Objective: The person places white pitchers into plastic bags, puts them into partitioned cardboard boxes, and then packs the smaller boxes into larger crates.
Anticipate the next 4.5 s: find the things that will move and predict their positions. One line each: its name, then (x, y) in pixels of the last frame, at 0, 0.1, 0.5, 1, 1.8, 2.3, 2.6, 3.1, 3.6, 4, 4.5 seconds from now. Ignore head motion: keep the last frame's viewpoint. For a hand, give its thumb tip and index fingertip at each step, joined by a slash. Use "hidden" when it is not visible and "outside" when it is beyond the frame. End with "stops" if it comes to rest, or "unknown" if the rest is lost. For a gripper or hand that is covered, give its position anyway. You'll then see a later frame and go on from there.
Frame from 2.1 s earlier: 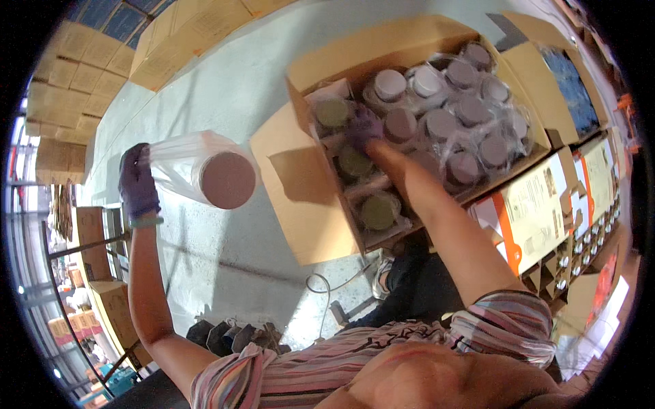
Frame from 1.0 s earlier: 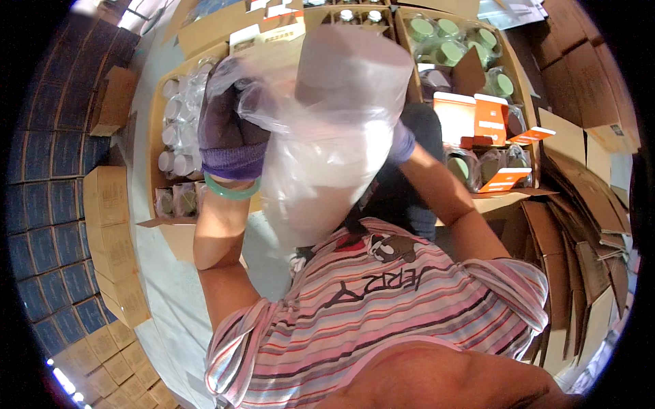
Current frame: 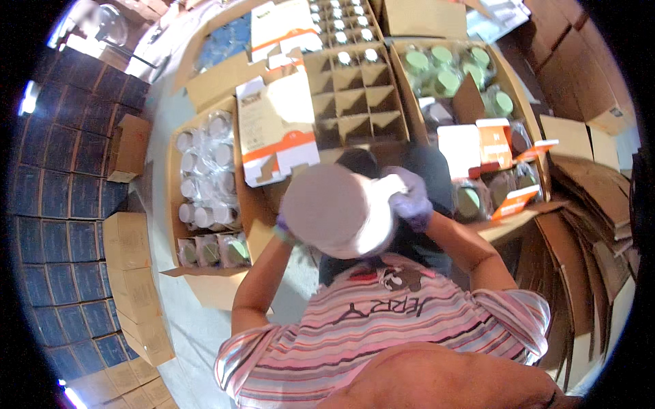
pale pink thermos pitcher: (346, 210) (356, 191) (346, 170) (319, 174) (323, 196) (319, 212) (314, 220) (403, 245) stops
round mauve screw-on base cap: hidden hidden hidden (366, 133) (403, 215) (388, 239) (396, 209) (406, 157) (391, 139) (376, 150) (376, 136)
clear plastic bag: (374, 230) (383, 201) (363, 139) hidden hidden hidden hidden hidden hidden hidden hidden
left hand: (302, 179)/(312, 174) (254, 179)/(274, 162) (311, 216)/(277, 172) (268, 220)/(236, 190) (320, 194)/(310, 156) (346, 193)/(359, 181) (338, 206)/(359, 193) (358, 192)/(360, 161) (362, 170)/(377, 184) (342, 92)/(340, 90) (349, 73)/(347, 63)
right hand: (384, 199)/(381, 186) (387, 187)/(392, 172) (372, 199)/(371, 181) (381, 243)/(376, 237) (405, 255)/(393, 181) (410, 279)/(374, 237) (414, 250)/(403, 236) (414, 193)/(400, 107) (404, 155)/(388, 102) (381, 176)/(362, 135) (381, 154)/(365, 120)

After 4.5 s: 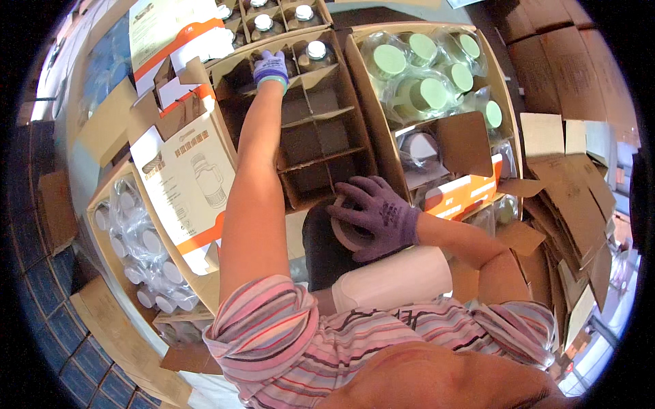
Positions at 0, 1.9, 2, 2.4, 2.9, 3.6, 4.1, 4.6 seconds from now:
pale pink thermos pitcher: (389, 283) (351, 300) (350, 296) (322, 281) (316, 289) (285, 274) (319, 298) (318, 298)
round mauve screw-on base cap: (351, 223) (407, 326) (407, 326) (407, 326) (407, 326) (365, 280) (386, 354) (385, 352)
silver glass thermos liner: (264, 61) hidden hidden (421, 339) (368, 314) (310, 280) hidden hidden
left hand: (281, 71)/(276, 56) (312, 353)/(290, 325) (306, 347)/(289, 318) (312, 271)/(311, 252) (284, 283)/(289, 265) (258, 316)/(270, 301) (258, 329)/(273, 319) (253, 325)/(263, 318)
right hand: (361, 252)/(334, 208) (414, 333)/(424, 299) (414, 333)/(424, 302) (403, 344)/(406, 311) (389, 334)/(386, 311) (377, 275)/(348, 276) (397, 354)/(379, 348) (394, 354)/(378, 348)

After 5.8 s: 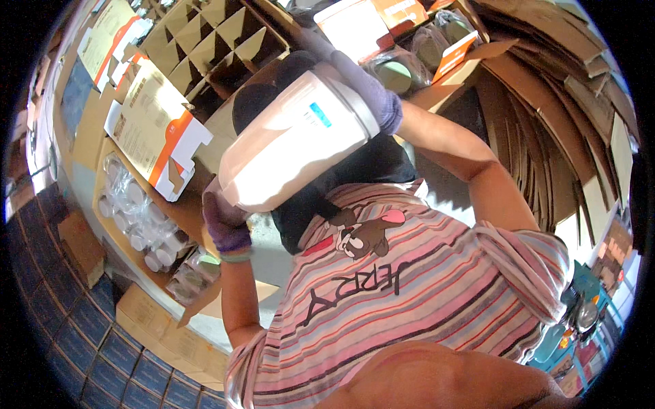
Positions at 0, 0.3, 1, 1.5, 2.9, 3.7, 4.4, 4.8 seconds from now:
pale pink thermos pitcher: (292, 143) (293, 145) (268, 157) (266, 147) (231, 173) (178, 168) (176, 212) (246, 189)
round mauve screw-on base cap: (353, 100) (352, 102) (356, 120) (368, 104) (255, 141) (215, 80) (170, 133) (254, 128)
clear plastic bag: hidden hidden hidden hidden hidden hidden (231, 126) (227, 112)
left hand: (209, 197)/(223, 180) (202, 200)/(221, 179) (152, 222)/(169, 184) (159, 240)/(148, 201) (195, 198)/(210, 176) (144, 266)/(118, 265) (173, 290)/(162, 285) (225, 258)/(210, 253)
right hand: (331, 67)/(318, 47) (343, 105)/(322, 58) (382, 177)/(329, 72) (342, 92)/(310, 50) (283, 141)/(261, 117) (313, 168)/(322, 154) (314, 155)/(301, 141) (313, 126)/(307, 103)

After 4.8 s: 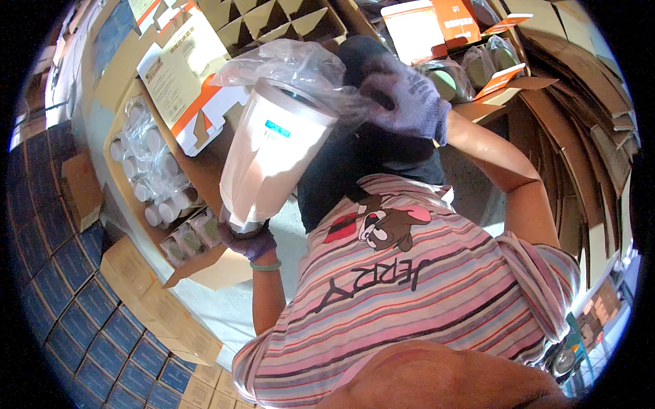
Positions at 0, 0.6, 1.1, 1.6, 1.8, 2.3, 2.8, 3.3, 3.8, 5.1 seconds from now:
pale pink thermos pitcher: (271, 158) (259, 155) (258, 152) (274, 162) (280, 147) (305, 99) (352, 133) (349, 124) stops
round mauve screw-on base cap: (297, 99) (285, 99) (279, 95) (305, 117) hidden hidden hidden hidden hidden hidden
clear plastic bag: (292, 66) (287, 64) (287, 53) (285, 64) (264, 58) (313, 114) (353, 157) (330, 148) stops
orange and white product box: (189, 80) (189, 80) (189, 80) (189, 80) (189, 80) (189, 80) (181, 83) (74, 134) outside (241, 22)
left hand: (235, 222)/(219, 214) (259, 211)/(217, 207) (216, 214)/(220, 193) (218, 213)/(221, 196) (230, 206)/(221, 192) (297, 154)/(251, 133) (240, 97)/(228, 76) (182, 65)/(189, 34) unknown
right hand: (369, 106)/(367, 84) (333, 109)/(316, 82) (319, 105)/(314, 93) (324, 76)/(322, 77) (320, 104)/(313, 95) (325, 231)/(321, 220) (407, 197)/(387, 187) (198, 42)/(172, 11) outside (250, 20)/(242, 14)

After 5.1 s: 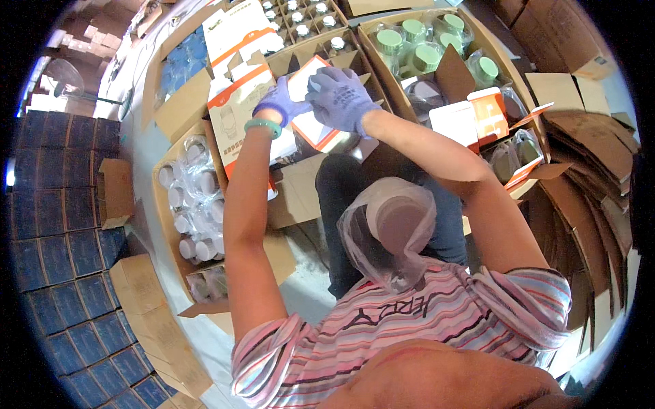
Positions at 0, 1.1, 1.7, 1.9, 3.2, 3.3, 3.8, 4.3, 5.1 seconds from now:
pale pink thermos pitcher: (397, 217) (397, 217) (397, 217) (397, 217) (384, 43) (363, 59) (348, 83) (349, 100) hidden
clear plastic bag: (379, 240) (379, 240) (379, 240) (379, 240) (387, 40) (368, 64) (362, 92) (356, 88) hidden
orange and white product box: (319, 107) (340, 80) (355, 91) (369, 106) (373, 132) (378, 132) (354, 52) (361, 72) (314, 118)
left hand: (314, 106)/(287, 78) (332, 130)/(286, 89) (347, 147)/(361, 108) (358, 138)/(376, 109) (404, 139)/(389, 117) (393, 136)/(376, 120) (368, 142)/(360, 126) (346, 146)/(343, 138) (264, 139)/(260, 130)
right hand: (326, 107)/(320, 98) (382, 132)/(382, 72) (390, 141)/(387, 96) (436, 253)/(424, 231) (439, 21)/(439, 30) (408, 55)/(418, 57) (369, 125)/(366, 78) (379, 135)/(367, 104) (454, 106)/(459, 95)

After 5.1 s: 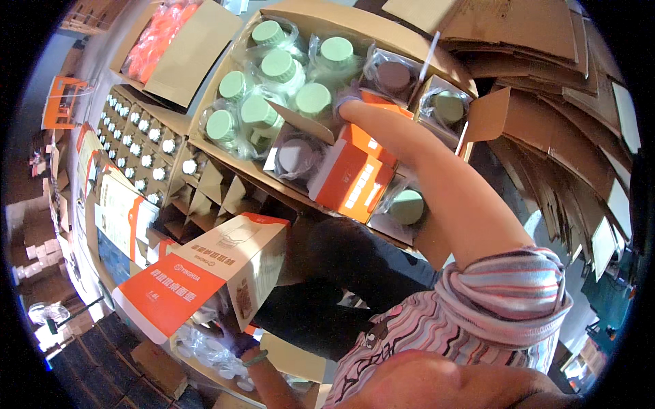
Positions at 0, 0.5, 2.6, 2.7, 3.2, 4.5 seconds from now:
orange and white product box: (230, 271) (229, 278) (321, 140) stops
light green thermos pitcher: (313, 101) (313, 101) (329, 216) (316, 266) (307, 328) (270, 313)
clear plastic bag: (307, 112) (307, 112) (344, 182) (300, 290) (314, 281) (275, 221)
left hand: (217, 318)/(208, 309) (252, 321)/(239, 312) (344, 249)/(307, 220) (329, 292)/(287, 277) (305, 334)/(276, 328) (288, 386)/(240, 383)
right hand: (335, 117)/(332, 99) (336, 99)/(339, 95) (469, 226)/(457, 186) (394, 373)/(383, 368) (348, 376)/(302, 368) (313, 280)/(299, 280)

